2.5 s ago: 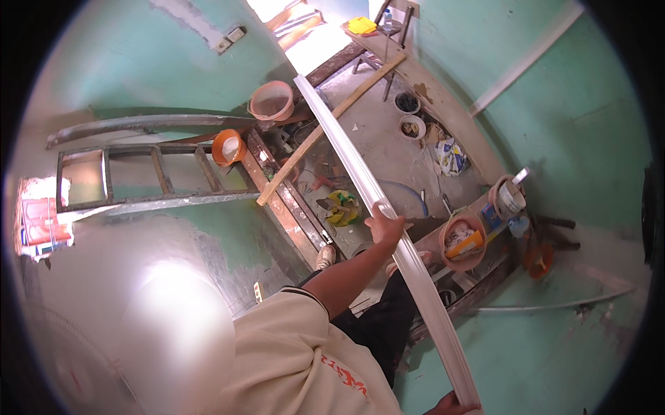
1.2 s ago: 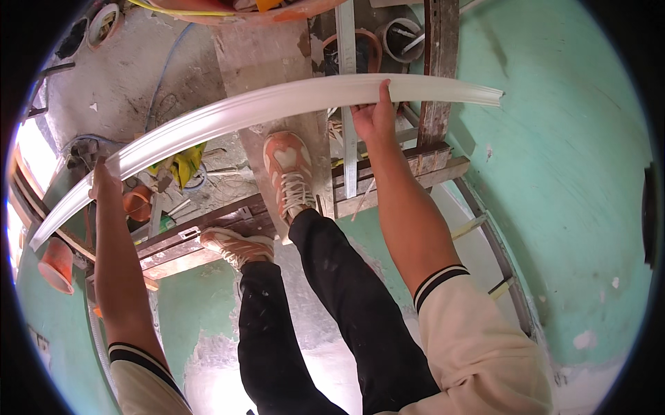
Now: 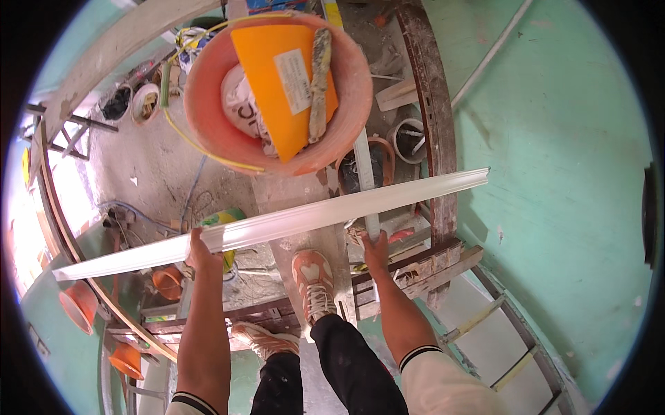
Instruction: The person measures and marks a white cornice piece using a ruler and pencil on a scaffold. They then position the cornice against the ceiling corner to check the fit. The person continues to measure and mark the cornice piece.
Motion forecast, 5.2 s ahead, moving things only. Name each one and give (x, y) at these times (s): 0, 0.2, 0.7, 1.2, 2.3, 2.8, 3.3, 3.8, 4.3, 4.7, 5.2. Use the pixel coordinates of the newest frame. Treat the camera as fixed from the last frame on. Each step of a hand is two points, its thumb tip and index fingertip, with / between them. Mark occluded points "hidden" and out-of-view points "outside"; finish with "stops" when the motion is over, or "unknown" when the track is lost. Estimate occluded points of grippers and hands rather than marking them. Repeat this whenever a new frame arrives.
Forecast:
white cornice piece: (286, 221) (290, 223) (287, 210) (290, 215) (275, 208) (246, 218) (232, 188) stops
metal bar with yellow label: (361, 145) (374, 101) (405, 120) (428, 111) (426, 131) stops
thin hacksaw blade: (385, 297) (385, 297) (385, 297) (385, 297) (385, 297) (385, 297) (415, 330) (409, 304) (364, 348) (354, 360) (364, 346)
left hand: (199, 225)/(195, 237) (189, 227)/(190, 232) (182, 221)/(185, 224) (185, 222)/(189, 226) (180, 224)/(183, 226) (185, 222)/(188, 232) (238, 349)/(231, 345) (317, 407)/(299, 392) outside/(307, 408) outside/(301, 410) outside/(305, 409)
right hand: (361, 233)/(374, 232) (390, 236)/(402, 232) (414, 276)/(422, 275) (417, 238)/(424, 237) (392, 320)/(400, 314) (398, 274)/(405, 272) (387, 288)/(392, 284) (416, 330)/(423, 324) (368, 404)/(376, 388) (361, 404)/(367, 394) (373, 393)/(375, 386)

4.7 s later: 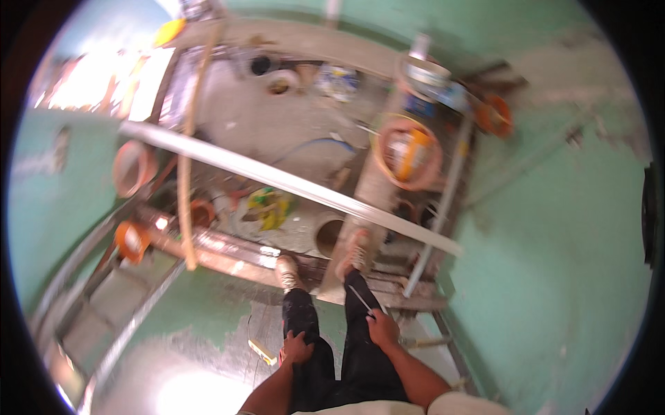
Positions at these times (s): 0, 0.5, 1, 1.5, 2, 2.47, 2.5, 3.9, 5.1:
thin hacksaw blade: (363, 302) (370, 296) (360, 307) (343, 317) (339, 314) (327, 310) (327, 310) (343, 306) (410, 282)
left hand: (314, 346)/(303, 332) (317, 343)/(307, 331) (313, 344)/(306, 333) (303, 345)/(294, 331) (291, 337)/(280, 324) (279, 324)/(268, 311) (278, 323)/(268, 310) (291, 335)/(280, 324) (301, 303)/(291, 305)
right hand: (368, 318)/(372, 314) (377, 313)/(377, 313) (369, 318)/(368, 317) (352, 326)/(355, 324) (344, 326)/(345, 323) (332, 323)/(337, 319) (332, 323)/(336, 318) (351, 320)/(351, 320) (412, 288)/(411, 287)

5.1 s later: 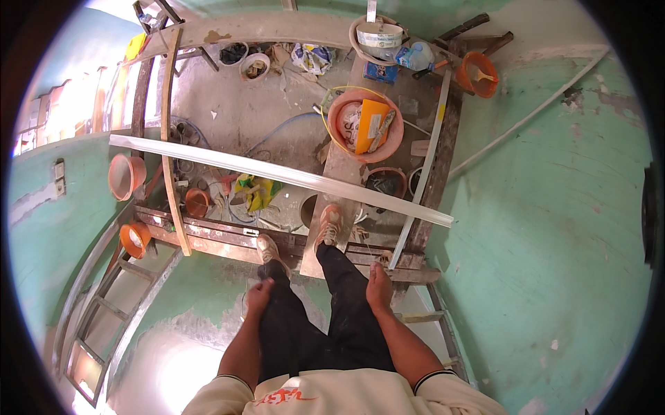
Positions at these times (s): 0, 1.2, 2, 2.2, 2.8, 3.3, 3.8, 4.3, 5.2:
thin hacksaw blade: (373, 259) (488, 106) (358, 7) (366, 21) (400, 12) outside outside outside outside
metal try square with red handle: (372, 12) (372, 12) hidden hidden hidden outside outside outside outside
left hand: (269, 283)/(264, 284) (307, 251)/(308, 251) (297, 241)/(301, 248) (302, 228)/(307, 235) (240, 157)/(249, 177) (235, 113)/(242, 131) (228, 96)/(235, 115) (251, 67)/(253, 88) outside/(204, 2)
right hand: (372, 266)/(374, 265) (486, 114)/(491, 127) (377, 5)/(375, 2) (377, 14)/(377, 15) (414, 10)/(411, 9) outside outside outside outside

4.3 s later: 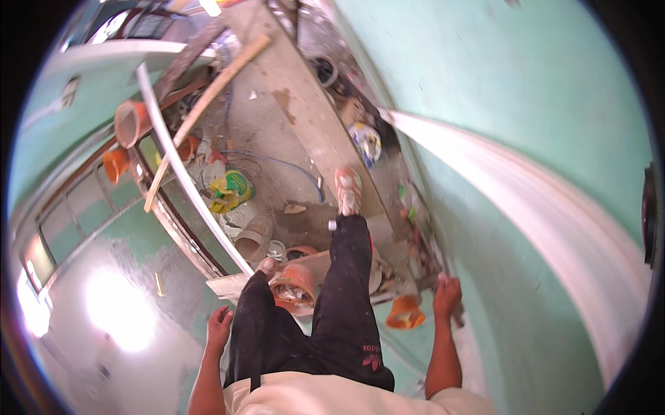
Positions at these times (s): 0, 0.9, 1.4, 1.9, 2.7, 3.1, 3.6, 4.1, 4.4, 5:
thin hacksaw blade: (443, 265) outside hidden hidden (148, 27) (160, 58) (169, 45) stops
metal try square with red handle: (397, 217) (296, 18) outside (135, 12) (134, 49) (146, 73) (149, 67) stops
left hand: (233, 313)/(230, 307) (235, 229)/(238, 217) (191, 177)/(200, 177) (135, 82)/(142, 89) (135, 80)/(137, 82) (139, 94)/(138, 99) (154, 76)/(138, 84) (154, 78)/(139, 85) (154, 78)/(141, 82) (153, 79)/(143, 80)
right hand: (441, 278)/(443, 278) (368, 19)/(381, 23) outside outside (149, 23)/(155, 23) (166, 53)/(170, 52) (171, 49)/(174, 51) stops

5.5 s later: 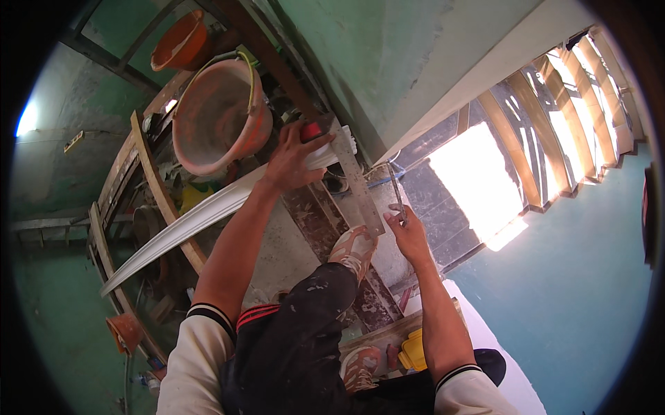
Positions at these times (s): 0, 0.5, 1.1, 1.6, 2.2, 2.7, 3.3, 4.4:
thin hacksaw blade: (397, 194) (366, 155) (361, 153) (357, 152) (365, 172) (368, 173) (371, 174) (400, 214)
right hand: (390, 217)/(395, 207) (373, 176)/(372, 159) (366, 169)/(367, 153) (365, 171)/(363, 160) (375, 196)/(372, 180) (379, 201)/(379, 182) (379, 197)/(378, 180) (381, 221)/(393, 215)

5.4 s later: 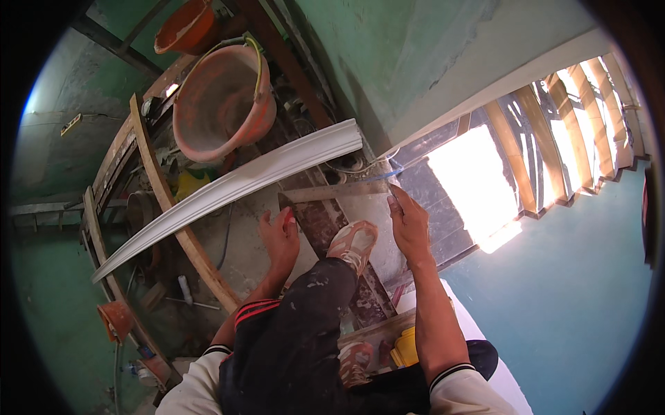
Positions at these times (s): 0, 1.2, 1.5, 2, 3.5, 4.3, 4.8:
thin hacksaw blade: (393, 194) (354, 131) (354, 130) (354, 131) (366, 169) (359, 154) (363, 148)
metal try square with red handle: (327, 192) (294, 196) stops
left hand: (295, 225)/(291, 212) (328, 138)/(337, 136) stops
right hand: (393, 205)/(394, 193) (365, 169)/(368, 161) (365, 169)/(367, 160) (365, 170)/(368, 160) (372, 189)/(373, 178) stops

